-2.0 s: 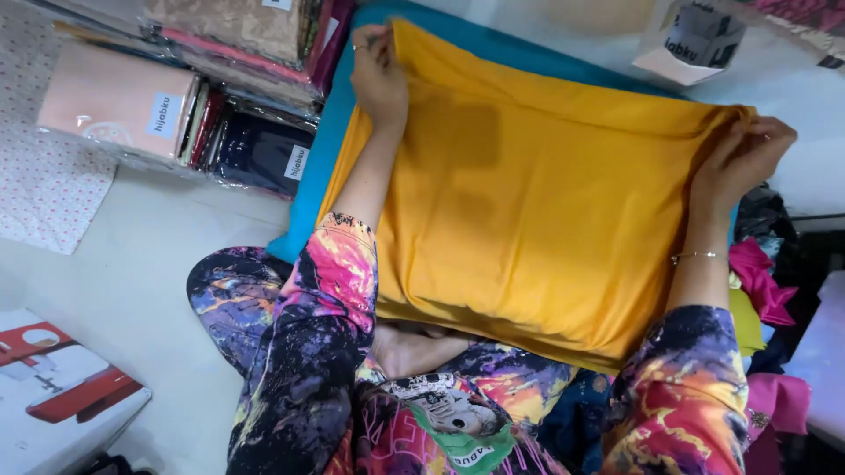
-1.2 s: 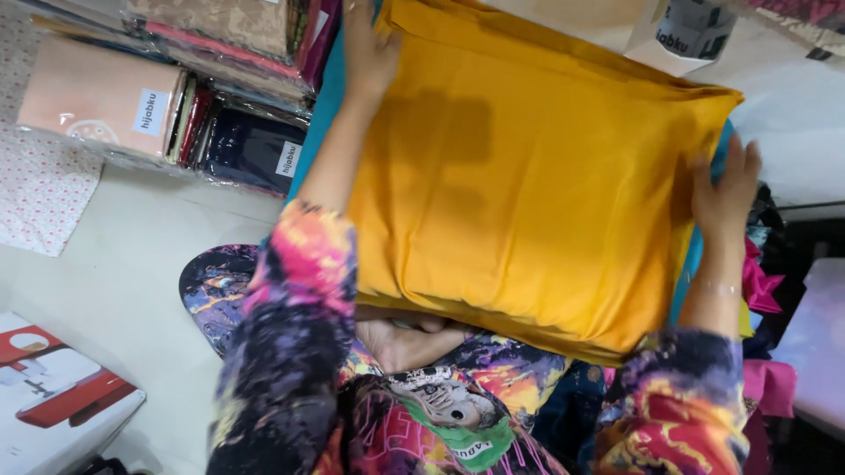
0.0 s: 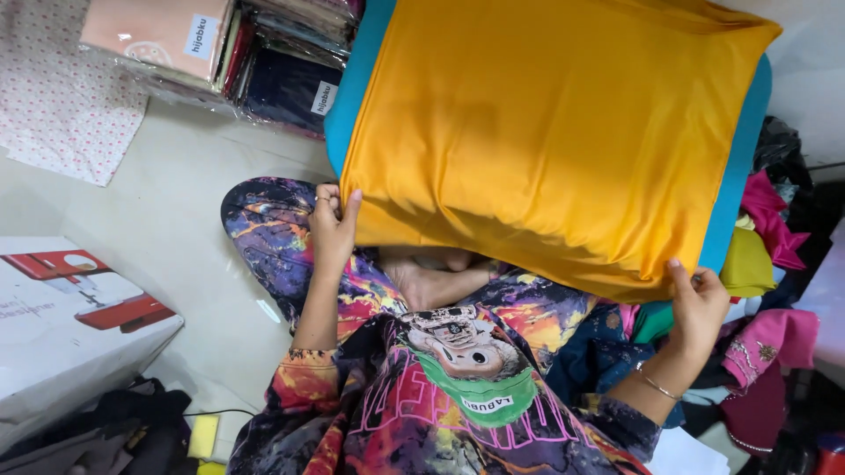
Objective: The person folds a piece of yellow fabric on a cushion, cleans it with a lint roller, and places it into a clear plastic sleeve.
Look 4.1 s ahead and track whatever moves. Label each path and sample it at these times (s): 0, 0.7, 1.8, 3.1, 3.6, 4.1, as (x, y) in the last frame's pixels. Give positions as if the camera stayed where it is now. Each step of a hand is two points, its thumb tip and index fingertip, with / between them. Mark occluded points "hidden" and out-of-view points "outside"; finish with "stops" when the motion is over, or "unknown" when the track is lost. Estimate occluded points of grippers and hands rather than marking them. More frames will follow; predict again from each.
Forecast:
yellow fabric: (548, 132) (545, 142) (545, 116) (552, 99) stops
left hand: (356, 193)/(346, 197) (323, 205)/(331, 202) (470, 114)/(465, 77) (445, 45)/(438, 77) (429, 75)/(430, 61) (410, 57)/(399, 51)
right hand: (678, 262)/(680, 271) (738, 271)/(727, 285) (611, 147)/(629, 121) outside unknown

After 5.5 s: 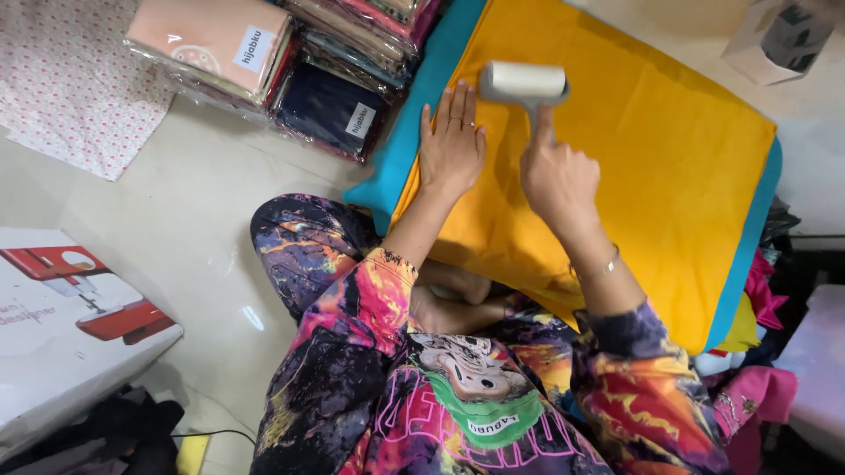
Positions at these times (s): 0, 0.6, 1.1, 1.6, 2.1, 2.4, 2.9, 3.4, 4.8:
white and gray lint roller: (528, 90) (541, 115) (573, 121) (639, 110) (667, 115) (670, 119) (718, 194) (756, 148) (516, 27)
left hand: (481, 129)/(465, 88) (485, 132)/(479, 92) (489, 133)/(477, 92) (497, 132)/(488, 92) (487, 133)/(475, 89) (482, 127)/(471, 85) (474, 119)/(469, 82) (463, 115)/(455, 79) (483, 132)/(472, 95)
right hand: (535, 145)/(556, 100) (546, 167)/(566, 126) (570, 173)/(595, 132) (633, 162)/(654, 142) (653, 161)/(687, 133) (655, 164)/(688, 139) (700, 240)/(738, 215) (752, 204)/(776, 171) (517, 87)/(532, 44)

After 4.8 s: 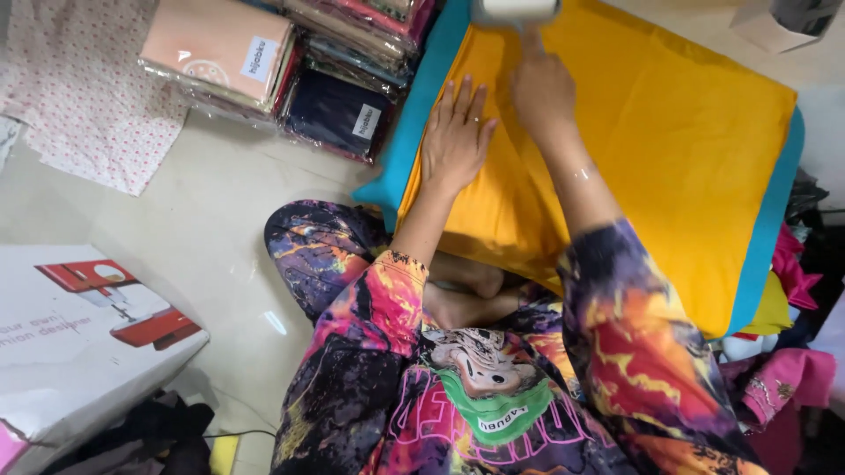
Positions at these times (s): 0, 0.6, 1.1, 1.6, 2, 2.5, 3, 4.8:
white and gray lint roller: (519, 13) (582, 74) (626, 118) (665, 156) (779, 104) (679, 195) (494, 64) hidden
left hand: (493, 121)/(479, 86) (499, 130)/(487, 86) (501, 129)/(489, 85) (502, 130)/(491, 89) (503, 129)/(486, 87) (496, 120)/(478, 73) (490, 128)/(464, 66) (491, 104)/(479, 77)
right hand: (525, 75)/(537, 29) (587, 123)/(603, 85) (625, 167)/(647, 128) (654, 206)/(677, 173) (749, 144)/(792, 118) (682, 247)/(703, 220) (508, 129)/(513, 86) outside

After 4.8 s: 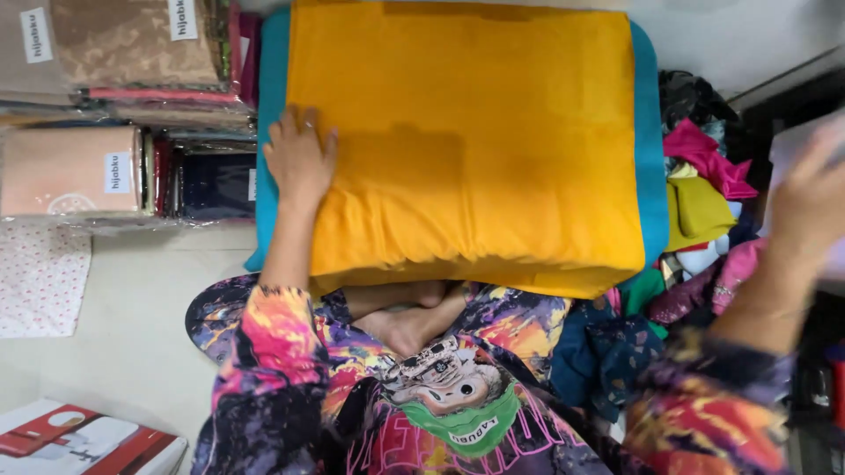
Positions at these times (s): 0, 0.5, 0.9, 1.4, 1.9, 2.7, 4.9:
yellow fabric: (465, 148) (473, 150) (469, 155) (476, 156) (468, 149) (453, 209) (464, 154)
left hand: (330, 134)/(309, 113) (276, 77)/(279, 74) (280, 75)/(277, 74) (289, 66)/(285, 71) (271, 57)/(258, 45) (277, 241)/(290, 252) unknown

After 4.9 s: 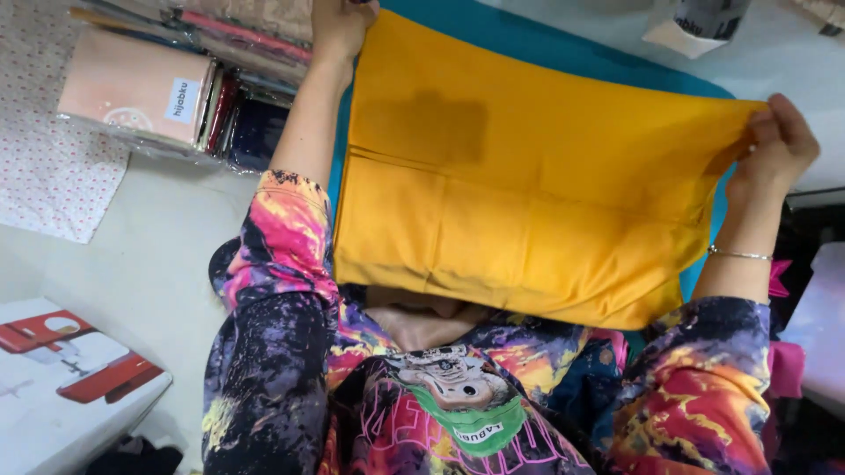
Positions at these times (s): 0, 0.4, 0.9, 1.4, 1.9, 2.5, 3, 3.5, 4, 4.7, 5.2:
yellow fabric: (535, 185) (526, 177) (527, 181) (522, 191) (515, 193) (513, 199) (496, 200) (496, 200) (496, 200) (509, 208) (513, 201)
right hand: (767, 114)/(777, 98) (725, 108)/(728, 95) (714, 125)/(731, 98) (701, 192)/(731, 172) (667, 293)/(688, 285) (635, 274)/(652, 259) (637, 272)/(649, 261) (629, 276)/(638, 260) (625, 268)/(635, 247) (599, 196)/(590, 172) (674, 193)/(666, 182)

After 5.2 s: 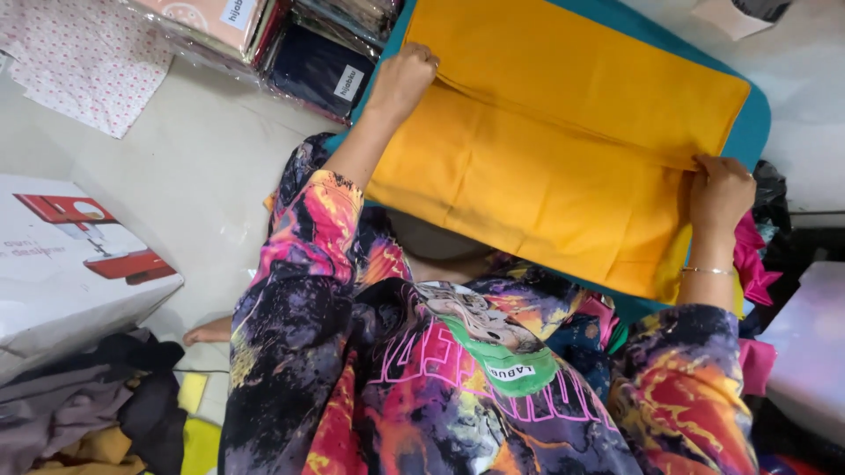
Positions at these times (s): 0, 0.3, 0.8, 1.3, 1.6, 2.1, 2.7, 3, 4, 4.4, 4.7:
left hand: (426, 68)/(430, 63) (427, 71)/(430, 66) (424, 72)/(432, 62) (423, 79)/(430, 70) (402, 153)/(403, 136) (380, 187)/(368, 182) (419, 148)/(425, 131) (449, 82)/(455, 72) (419, 82)/(424, 77) (424, 215)/(428, 189) (399, 196)/(407, 189)
right hand: (706, 166)/(702, 154) (709, 176)/(705, 164) (718, 182)/(716, 160) (706, 189)/(711, 168) (676, 246)/(697, 233) (672, 281)/(682, 269) (695, 240)/(703, 216) (666, 179)/(667, 150) (715, 188)/(710, 167) (668, 255)/(684, 235) (642, 304)/(669, 272)

